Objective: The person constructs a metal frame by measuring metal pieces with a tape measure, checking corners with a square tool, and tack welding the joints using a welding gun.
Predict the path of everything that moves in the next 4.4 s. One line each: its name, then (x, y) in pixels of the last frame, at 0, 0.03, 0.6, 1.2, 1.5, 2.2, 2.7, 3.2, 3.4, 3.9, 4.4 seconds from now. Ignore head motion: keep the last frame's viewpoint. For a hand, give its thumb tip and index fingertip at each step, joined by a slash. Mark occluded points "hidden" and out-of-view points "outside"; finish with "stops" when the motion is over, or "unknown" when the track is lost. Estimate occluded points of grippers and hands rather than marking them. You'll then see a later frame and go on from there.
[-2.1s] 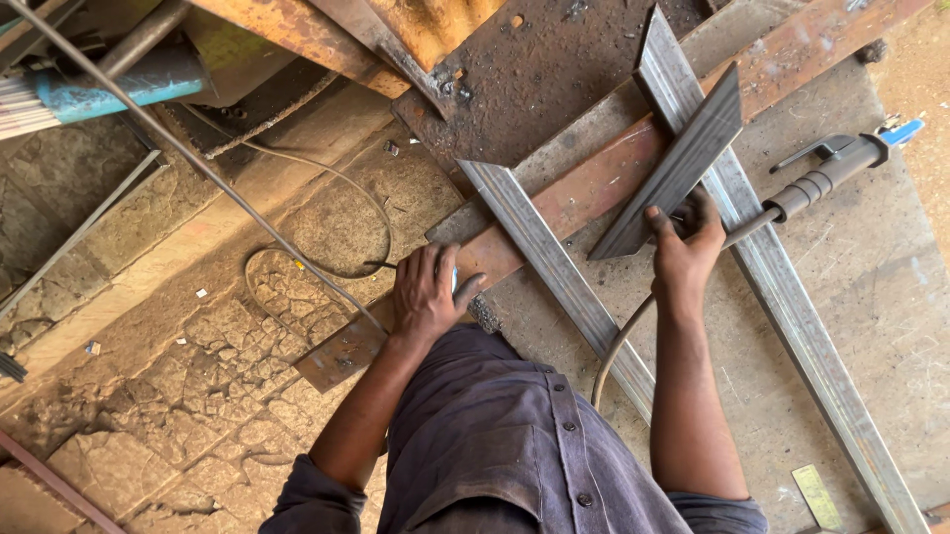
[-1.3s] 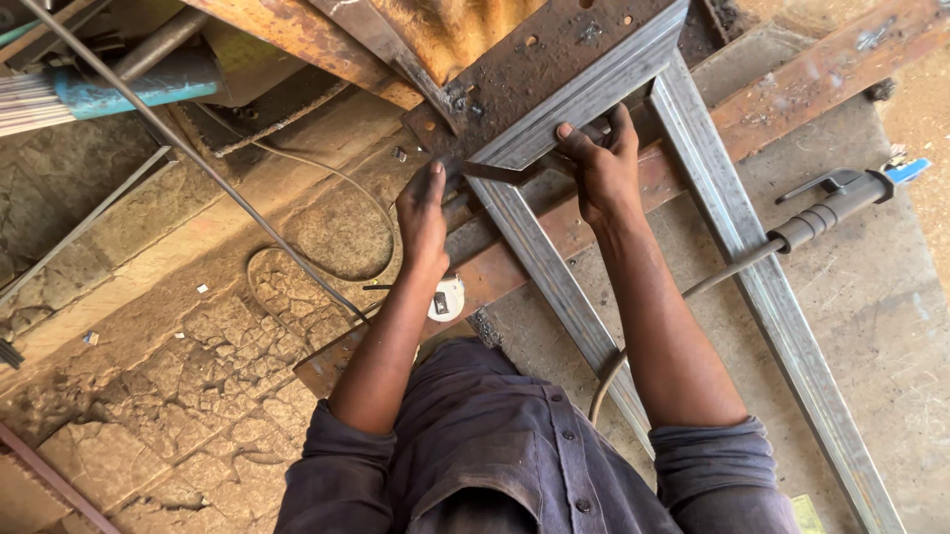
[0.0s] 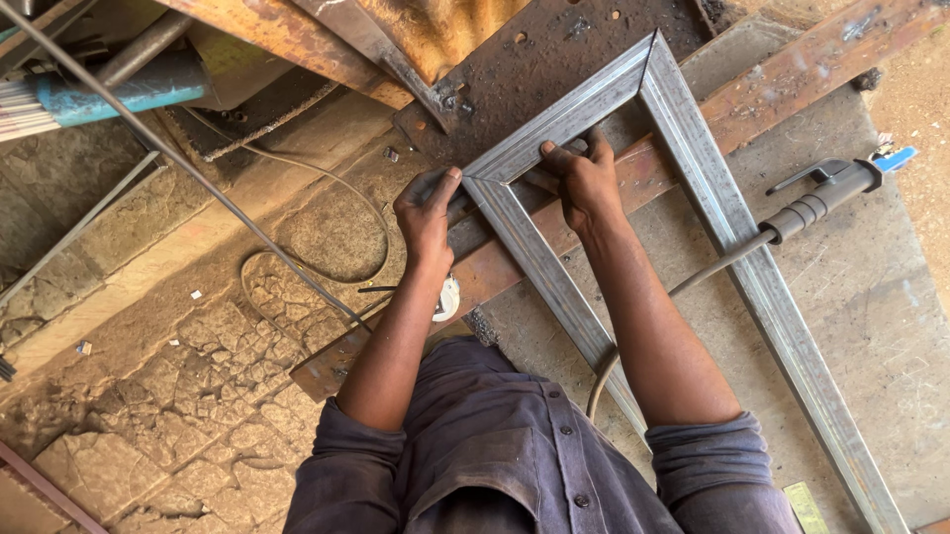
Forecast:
left hand: (453, 173)/(452, 173) (453, 173)/(452, 173) (452, 173)/(451, 173) (439, 177)/(449, 176) (456, 171)/(455, 158) (539, 167)/(508, 118) stops
right hand: (551, 145)/(567, 121) (550, 146)/(566, 121) (548, 146)/(567, 120) (548, 147)/(569, 120) (548, 144)/(564, 121) (550, 146)/(569, 122) (552, 144)/(565, 122) (681, 44)/(693, 12) (658, 35)/(653, 18) (649, 28)/(647, 22) (802, 197)/(867, 201)

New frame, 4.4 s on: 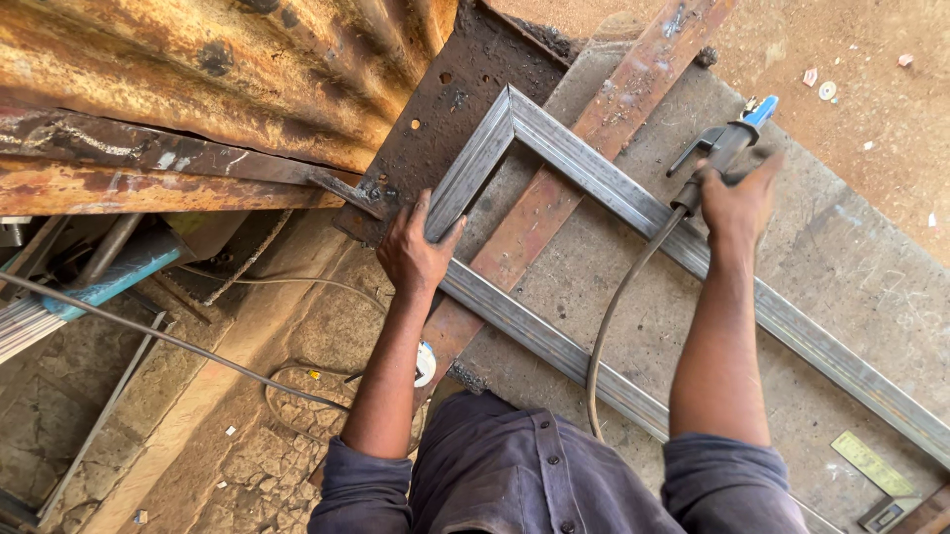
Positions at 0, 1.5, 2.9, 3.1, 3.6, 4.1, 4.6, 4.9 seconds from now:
black and blue welding electrode holder: (721, 154) (574, 149) (567, 151) (567, 143) (566, 147) (746, 131) (837, 263) (839, 270)
right hand: (701, 168)/(758, 153) (567, 207)/(589, 122) (554, 196)/(565, 120) (562, 197)/(581, 110) (559, 201)/(577, 115) (700, 181)/(759, 136) (865, 250)/(839, 270) (632, 289)/(656, 257)

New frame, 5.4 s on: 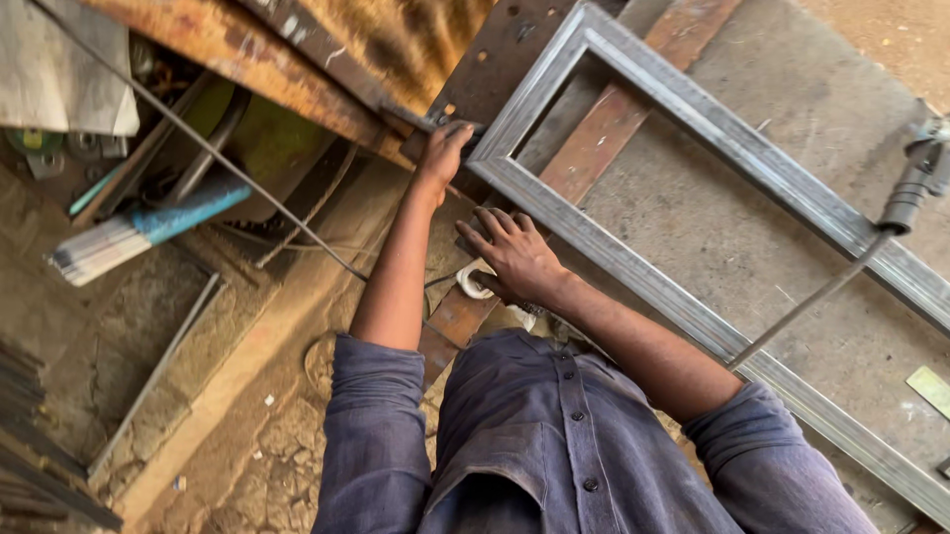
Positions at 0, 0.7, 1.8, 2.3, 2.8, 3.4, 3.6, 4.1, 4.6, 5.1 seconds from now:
short mitred steel tube: (531, 92) (531, 92) (531, 92) (531, 92) (531, 92) (531, 92) (531, 92) (551, 84) stops
blue and white tape measure: (477, 280) (513, 237) (456, 231) (461, 237) (464, 239) (515, 291) (529, 311) stops
black and blue welding electrode holder: (917, 181) (917, 181) (917, 181) (917, 181) (917, 181) (932, 142) (937, 151) (930, 180) (939, 188) (615, 221)
left hand: (469, 127)/(476, 124) (497, 177)/(481, 125) (477, 214)/(461, 213) (477, 220)/(459, 221) (491, 223)/(468, 215) (516, 234)/(490, 234) (508, 132)/(467, 92) (518, 164)/(513, 81) (519, 162)/(513, 74) (521, 163)/(517, 74)
right hand: (475, 280)/(460, 222) (504, 239)/(498, 224) (595, 139)/(608, 91) (547, 229)/(563, 184) (547, 230)/(563, 185) (891, 137)/(949, 109) (887, 158)/outside outside/(943, 163) outside/(942, 156) (621, 270)/(615, 197)

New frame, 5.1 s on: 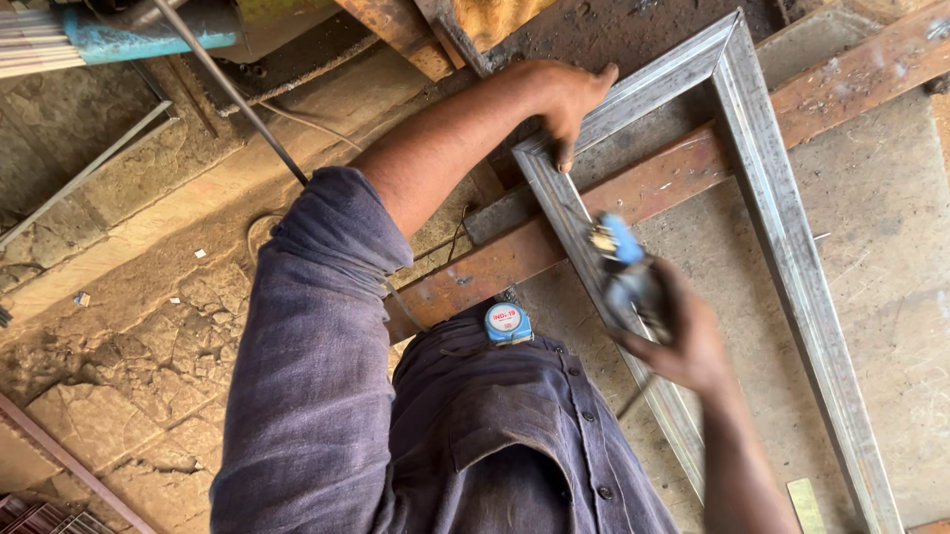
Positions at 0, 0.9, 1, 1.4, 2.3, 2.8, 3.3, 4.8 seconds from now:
short mitred steel tube: (641, 92) (640, 92) (641, 91) (642, 92) (645, 93) (646, 91) (632, 93) (573, 74)
blue and white tape measure: (506, 323) (506, 323) (506, 323) (506, 323) (506, 323) (506, 323) (506, 323) (748, 417)
black and blue welding electrode holder: (631, 279) (548, 226) (545, 224) (549, 219) (552, 221) (551, 236) (635, 288) hidden
left hand: (563, 170)/(604, 60) (564, 175)/(604, 66) (564, 173)/(604, 65) (562, 172)/(605, 63) (561, 173)/(605, 61) (565, 169)/(601, 62) (583, 144)/(622, 40) (714, 444)/(780, 405)
right hand: (616, 337)/(646, 262) (536, 279)/(571, 208) (535, 278)/(570, 207) (534, 273)/(574, 204) (537, 271)/(577, 202) (542, 278)/(567, 205) (610, 342)/(658, 275) outside

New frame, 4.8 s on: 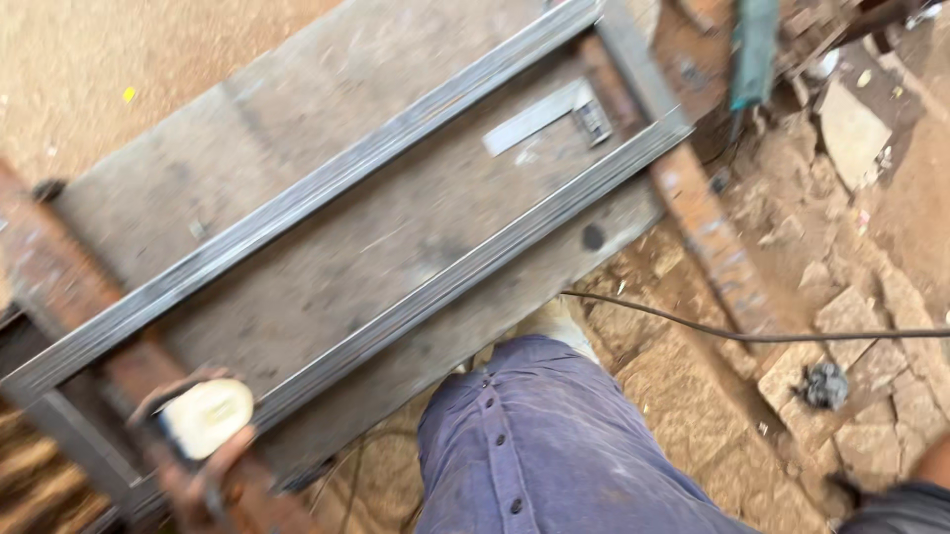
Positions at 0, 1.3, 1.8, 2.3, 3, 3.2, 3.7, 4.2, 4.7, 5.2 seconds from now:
blue and white tape measure: (205, 418) (451, 321) (426, 436) (457, 272) (505, 268) (507, 264) (347, 350) (330, 355) (441, 268) (701, 116)
left hand: (264, 419)/(205, 378) (499, 331)/(401, 291) (459, 428)/(399, 433) (505, 275)/(425, 255) (412, 314)/(401, 324) (288, 450)/(277, 467) (366, 433)/(359, 442) (366, 481)/(363, 484) (289, 416)/(285, 435) (329, 392)/(349, 395)

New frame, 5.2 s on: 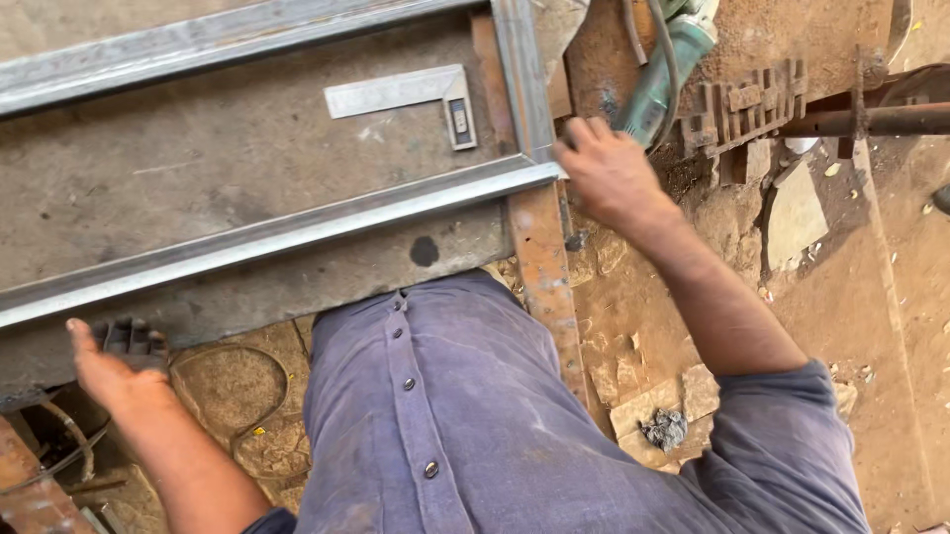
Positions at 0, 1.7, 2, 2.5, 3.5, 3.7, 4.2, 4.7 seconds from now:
blue and white tape measure: (573, 160) hidden outside outside (595, 83) (565, 160) (425, 264) (431, 269)
left hand: (67, 322)/(104, 329) (39, 306)/(96, 308) (103, 324)/(49, 312) (6, 304)/(55, 318) outside outside (266, 276)/(269, 275) outside/(36, 301)

